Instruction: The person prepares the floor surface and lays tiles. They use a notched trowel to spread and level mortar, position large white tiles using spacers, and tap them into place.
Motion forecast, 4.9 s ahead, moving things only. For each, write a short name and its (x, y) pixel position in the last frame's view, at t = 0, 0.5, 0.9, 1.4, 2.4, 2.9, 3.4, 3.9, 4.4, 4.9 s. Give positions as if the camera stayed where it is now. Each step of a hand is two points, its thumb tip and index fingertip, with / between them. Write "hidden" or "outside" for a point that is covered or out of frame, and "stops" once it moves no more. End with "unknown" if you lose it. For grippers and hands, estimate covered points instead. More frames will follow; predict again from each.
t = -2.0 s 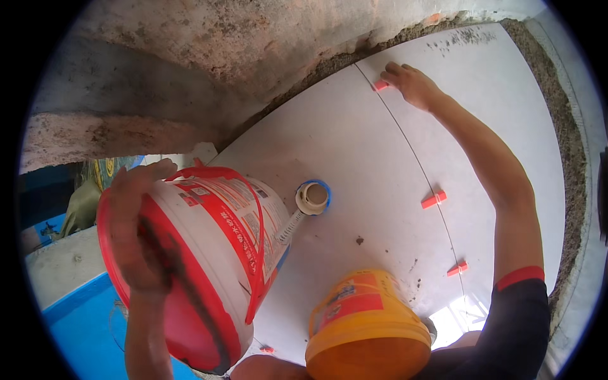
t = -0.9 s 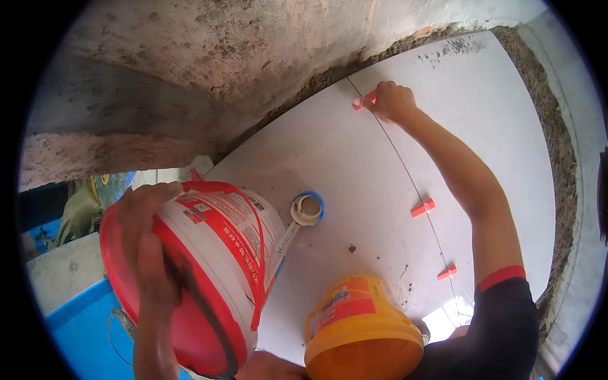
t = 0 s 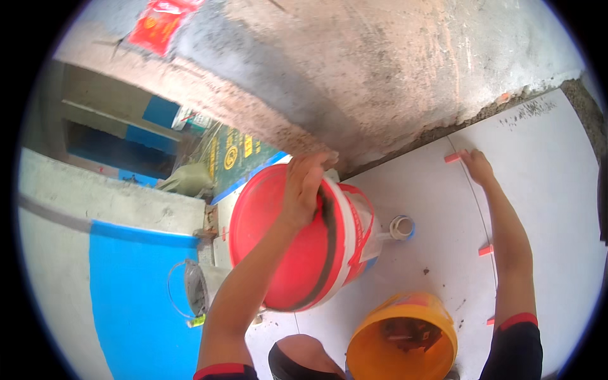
dirty grey rag: hidden hidden hidden hidden outside outside outside outside outside (246, 301)
left hand: (317, 169)/(330, 155) (336, 148)/(347, 143) (210, 291)/(294, 262) (361, 328)/(416, 335) (436, 341)/(450, 318) (466, 310)/(471, 286) (338, 301)/(332, 270) (239, 288)/(240, 286) (249, 286)/(242, 267) (262, 282)/(251, 264)
right hand: (462, 151)/(470, 158) (502, 290)/(504, 293) (497, 354)/(496, 359) (486, 351)/(462, 351) outside outside outside outside outside/(503, 349) (267, 313)/(256, 298)

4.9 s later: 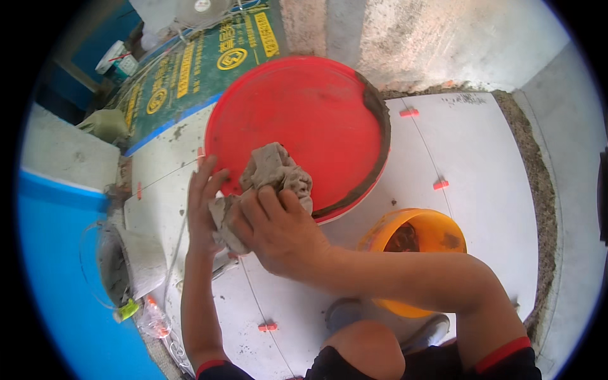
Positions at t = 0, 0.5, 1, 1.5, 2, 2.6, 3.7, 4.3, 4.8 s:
dirty grey rag: (266, 185) (346, 133) (350, 38) (349, 75) (389, 107) (405, 139) (410, 195) (399, 211) (399, 230)
left hand: (235, 200)/(223, 173) (230, 206)/(225, 177) (234, 202)/(231, 174) (236, 203)/(233, 176) (241, 190)/(235, 169) (239, 189)/(235, 160) (265, 192)/(252, 155) (372, 215)/(360, 188) (358, 220)/(366, 201)
right hand: (257, 236)/(245, 209) (394, 189)/(378, 189) (368, 48)/(346, 24) (345, 72)/(350, 72) (378, 96)/(373, 95) (394, 117)/(393, 120) (397, 149)/(395, 160) (395, 155)/(385, 170) (403, 167)/(384, 178)

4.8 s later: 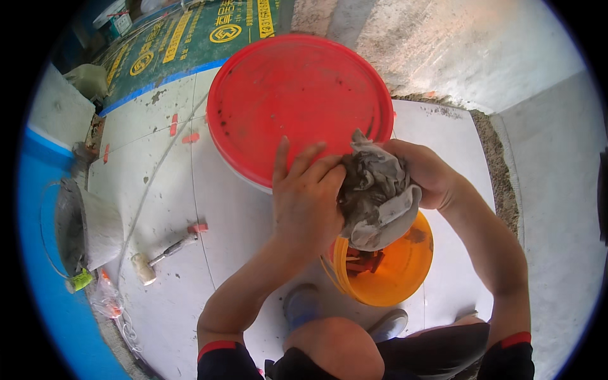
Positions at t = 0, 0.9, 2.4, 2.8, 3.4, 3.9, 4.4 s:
dirty grey rag: (377, 195) (525, 173) outside outside outside (429, 373) (434, 363)
left hand: (329, 194)/(339, 174) (512, 159)/(524, 153) (479, 291)/(485, 290) (466, 325)/(471, 325) (437, 357)/(442, 353) (422, 366)/(437, 354) (421, 363)/(442, 352)
right hand: (379, 147)/(359, 155) (543, 153)/(531, 136) outside outside outside outside/(429, 375) (433, 363)/(433, 361)

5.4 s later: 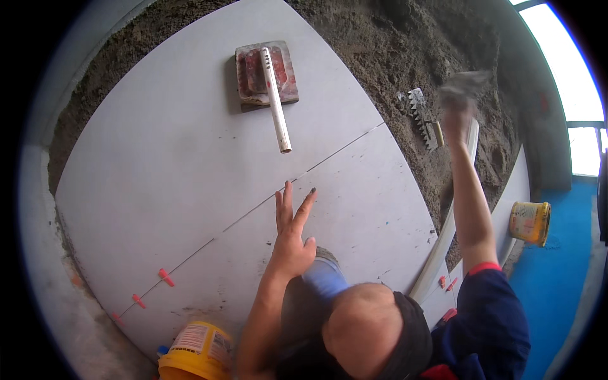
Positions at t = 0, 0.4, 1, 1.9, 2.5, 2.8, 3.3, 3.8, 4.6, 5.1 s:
dirty grey rag: (462, 90) (437, 124) (454, 123) (243, 248) (265, 236) (237, 183) (172, 299) outside outside outside
left hand: (307, 239)/(316, 193) (297, 248)/(286, 207) (219, 214)/(255, 187) (200, 208)/(215, 193) (191, 196)/(224, 184) (212, 222)/(245, 217) (167, 292)/(168, 284) outside outside outside
right hand: (457, 96)/(455, 92) (474, 111)/(473, 115) (492, 113)/(498, 105) (246, 250)/(245, 245) (254, 221)/(246, 215) (241, 150)/(230, 152) (211, 304)/(197, 289) (240, 279)/(238, 273) (247, 272)/(250, 265) (251, 266)/(253, 259)

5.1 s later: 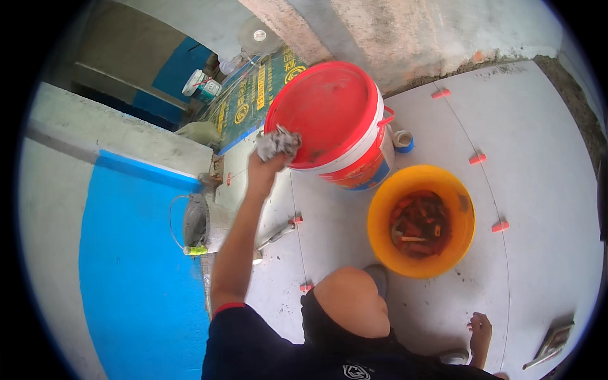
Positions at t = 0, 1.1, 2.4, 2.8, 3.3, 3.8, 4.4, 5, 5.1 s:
dirty grey rag: (279, 144) (388, 110) (494, 269) (486, 315) (461, 379) outside hidden hidden hidden
left hand: (283, 157)/(282, 140) (393, 120)/(377, 98) (492, 262)/(503, 256) (478, 327)/(502, 296) (460, 175)/(456, 154) (360, 146)/(362, 117) (400, 194)/(395, 188) (413, 214)/(416, 210) (425, 215)/(427, 214)
right hand: (476, 318)/(474, 315) (476, 324)/(476, 320) (481, 319)/(483, 307) (482, 324)/(491, 305) (454, 374)/outside outside outside outside outside

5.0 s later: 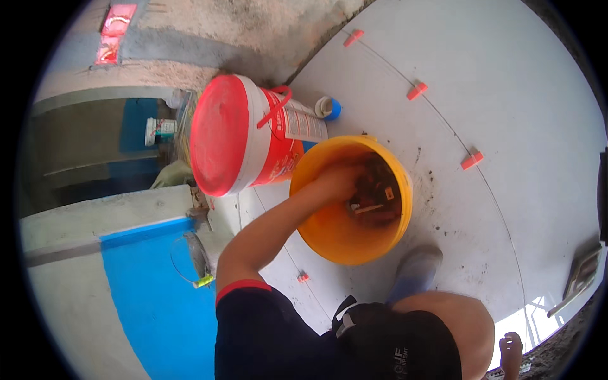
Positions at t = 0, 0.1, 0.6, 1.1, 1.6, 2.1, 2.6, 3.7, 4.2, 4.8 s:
bunch of red tile wedges: hidden hidden hidden (367, 194) (386, 183) (507, 266) (478, 246) (461, 236) (468, 226) (496, 278)
red tile leveling wedge: hidden hidden hidden hidden hidden (505, 313) (524, 239) (511, 233) (504, 232) (521, 247)
left hand: (361, 178)/(365, 172) (372, 175)/(376, 172) (371, 206)/(371, 186) (378, 203)/(371, 192) (384, 205)/(393, 171) (504, 280)/(507, 267) (483, 242)/(483, 237) (466, 234)/(466, 231) (474, 222)/(473, 216) (493, 288)/(501, 276)
right hand: (505, 341)/(508, 336) (517, 337)/(517, 335) (514, 323)/(517, 319) (511, 325)/(516, 319) (506, 319)/(509, 312) (507, 299)/(497, 290) (529, 231)/(529, 238) (503, 241)/(511, 242) (500, 235)/(499, 238) (499, 291)/(494, 287)

